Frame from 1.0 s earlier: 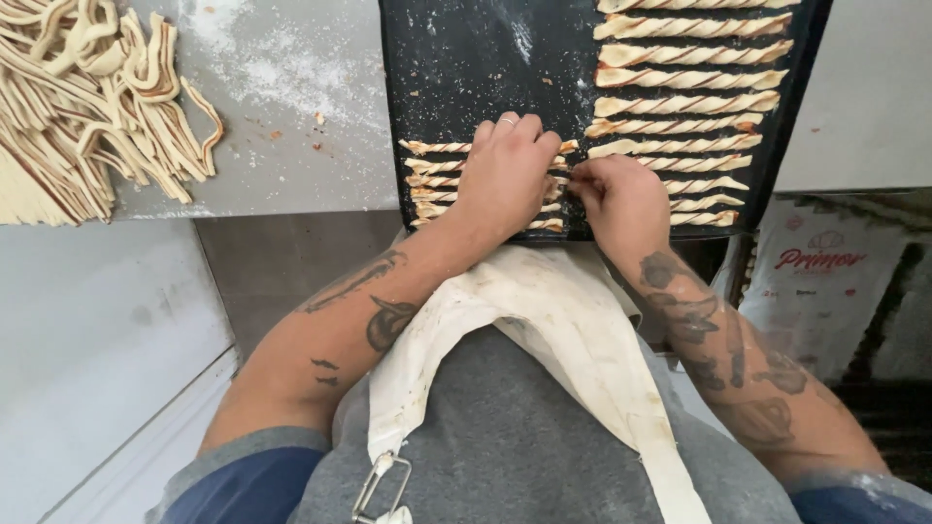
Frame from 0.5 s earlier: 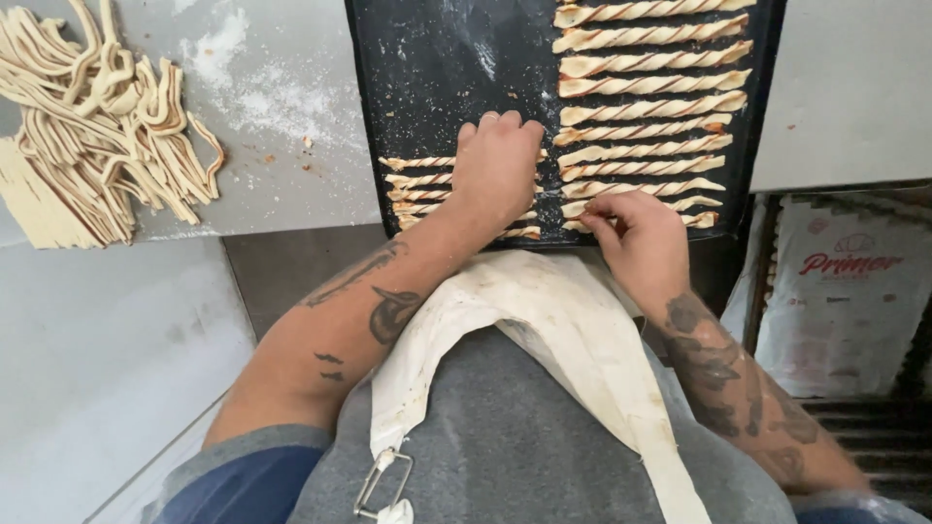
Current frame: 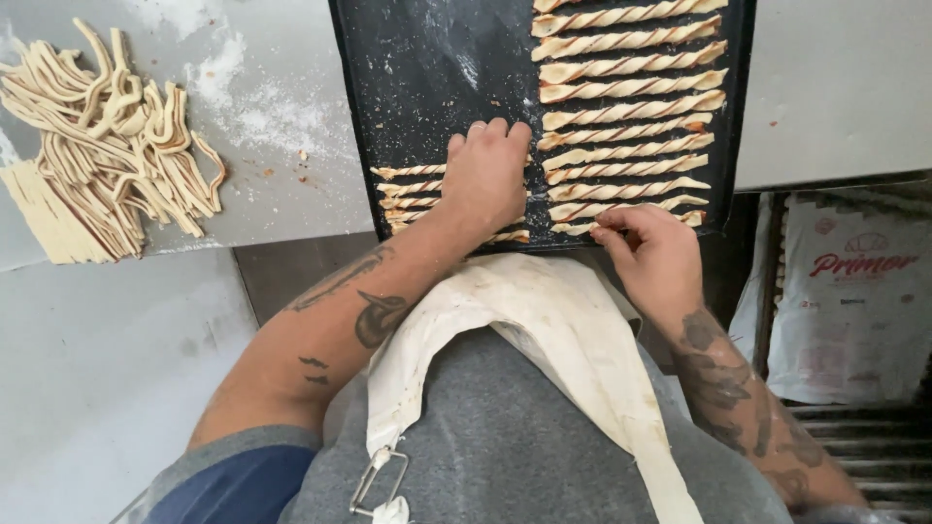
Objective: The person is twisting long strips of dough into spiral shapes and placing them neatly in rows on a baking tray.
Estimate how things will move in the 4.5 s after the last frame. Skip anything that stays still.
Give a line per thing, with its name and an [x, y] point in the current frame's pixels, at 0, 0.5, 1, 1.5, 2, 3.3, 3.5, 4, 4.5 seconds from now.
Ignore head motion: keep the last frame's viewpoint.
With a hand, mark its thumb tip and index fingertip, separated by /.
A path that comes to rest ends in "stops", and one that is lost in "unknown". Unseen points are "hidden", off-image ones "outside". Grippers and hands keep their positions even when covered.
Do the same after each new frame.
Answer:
long filled dough strip: [115, 90] [115, 90] [115, 90] [115, 90] [115, 90] [115, 90] [115, 90] [121, 96] outside
left hand: [514, 185]/[517, 152] [516, 182]/[523, 144] [525, 189]/[522, 145] [523, 183]/[522, 154] [444, 139]/[448, 122] [91, 134]/[109, 114] [34, 97]/[41, 73] [128, 141]/[106, 128] outside
right hand: [596, 234]/[599, 220] [592, 235]/[595, 222] [547, 220]/[530, 191] [546, 221]/[533, 192] [546, 214]/[545, 181] [221, 175]/[214, 140] [222, 148]/[225, 149] [219, 145]/[208, 122] [24, 134]/outside

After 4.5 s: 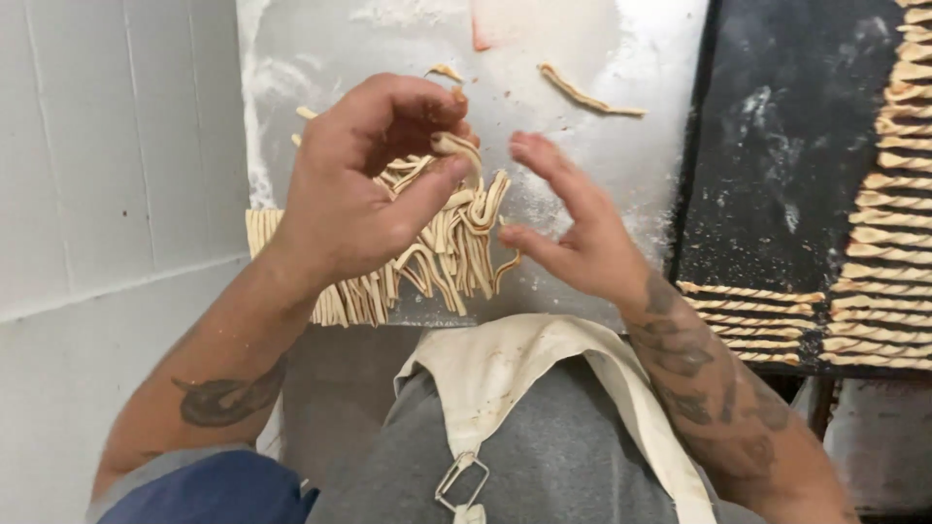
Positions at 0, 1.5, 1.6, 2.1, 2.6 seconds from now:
long filled dough strip: [457, 148] [891, 336] [906, 334] [922, 327] [778, 289]
left hand: [468, 160]/[455, 107] [777, 320]/[774, 305] [779, 323]/[783, 301] [800, 345]/[795, 329] [726, 285]/[729, 271]
right hand: [500, 235]/[513, 146] [913, 349]/[917, 326] outside outside [811, 295]/[812, 280]

